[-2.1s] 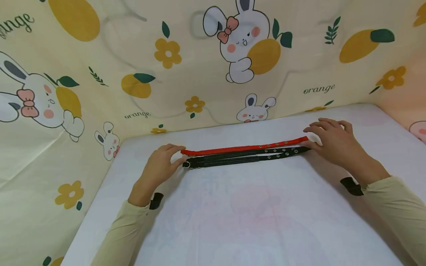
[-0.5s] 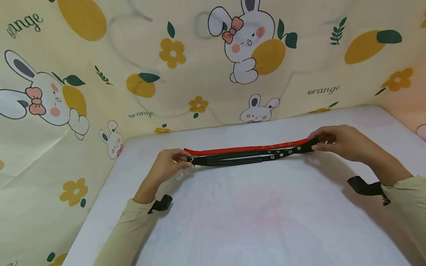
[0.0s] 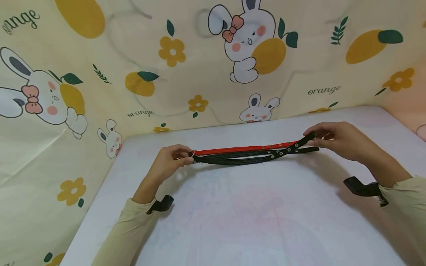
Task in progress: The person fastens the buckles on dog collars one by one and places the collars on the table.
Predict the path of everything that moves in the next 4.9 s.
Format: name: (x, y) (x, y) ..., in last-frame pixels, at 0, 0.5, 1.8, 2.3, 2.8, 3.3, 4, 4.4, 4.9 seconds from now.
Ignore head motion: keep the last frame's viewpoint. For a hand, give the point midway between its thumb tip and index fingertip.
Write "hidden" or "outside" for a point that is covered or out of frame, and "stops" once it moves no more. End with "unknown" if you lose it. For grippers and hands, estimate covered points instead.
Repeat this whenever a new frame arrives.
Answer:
black dog collar with metal buckle: (248, 161) (249, 165) (247, 180) (247, 177) (249, 172) (247, 173) stops
left hand: (197, 155) (204, 142) (217, 141) (223, 145) (226, 148) (229, 150) (234, 155) stops
right hand: (309, 140) (295, 130) (266, 137) (261, 144) (257, 147) (253, 152) (248, 156) (246, 158) (245, 159)

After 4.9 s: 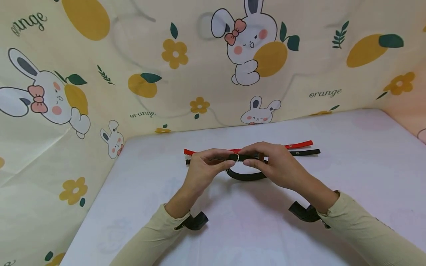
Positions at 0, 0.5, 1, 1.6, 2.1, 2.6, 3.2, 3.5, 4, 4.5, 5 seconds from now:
black dog collar with metal buckle: (248, 177) (247, 177) (243, 171) (243, 171) (243, 174) (242, 177) (238, 175) (238, 178) (239, 192) stops
left hand: (236, 158) (232, 153) (221, 144) (226, 148) (229, 151) (230, 152) (232, 154) (233, 155) (235, 158) (232, 153) (231, 153)
right hand: (246, 160) (249, 158) (252, 150) (253, 151) (250, 155) (249, 157) (246, 159) stops

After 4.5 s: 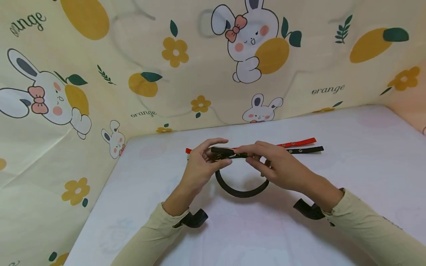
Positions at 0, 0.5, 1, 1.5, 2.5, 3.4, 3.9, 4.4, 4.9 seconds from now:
black dog collar with metal buckle: (242, 194) (239, 192) (239, 189) (240, 189) (242, 187) (241, 178) (241, 177) (241, 179) (240, 181)

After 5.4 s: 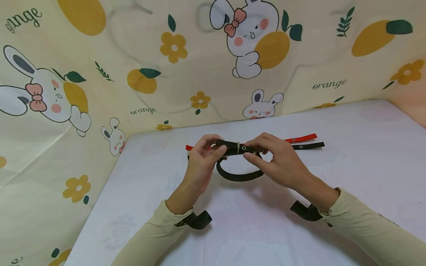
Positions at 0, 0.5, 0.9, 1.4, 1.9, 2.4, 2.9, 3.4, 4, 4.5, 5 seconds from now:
left hand: (228, 143) (237, 150) (231, 146) (227, 142) (232, 146) (234, 148) (231, 145) (237, 148) (237, 148) (234, 146) (222, 140)

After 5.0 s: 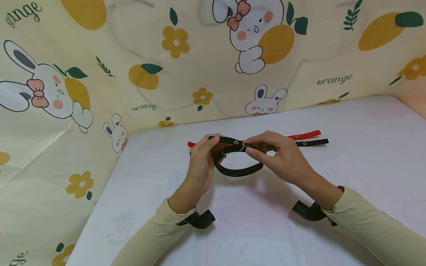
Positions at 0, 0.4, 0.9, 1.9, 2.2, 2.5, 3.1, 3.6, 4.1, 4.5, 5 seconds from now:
left hand: (224, 137) (227, 138) (228, 137) (237, 144) (239, 146) (238, 146) (240, 147) (239, 148) (239, 146) (238, 144) (232, 141)
right hand: (250, 148) (251, 147) (253, 142) (245, 135) (240, 139) (238, 140) (244, 141) (246, 146) stops

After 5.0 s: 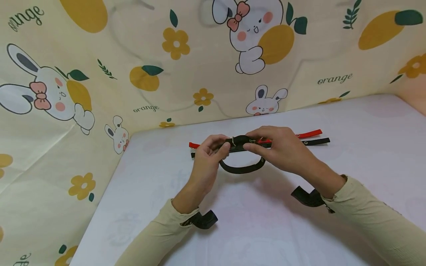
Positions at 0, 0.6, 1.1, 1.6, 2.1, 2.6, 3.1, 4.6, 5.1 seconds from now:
black dog collar with metal buckle: (241, 170) (237, 164) (238, 165) (232, 161) (230, 160) (223, 168) (221, 182) (223, 190) (223, 190)
left hand: (233, 141) (221, 134) (217, 129) (211, 127) (218, 135) (211, 146) (210, 164) (203, 157) (197, 158)
right hand: (248, 144) (251, 136) (254, 132) (253, 136) (253, 133) (243, 146) (238, 162) (265, 149) (302, 135)

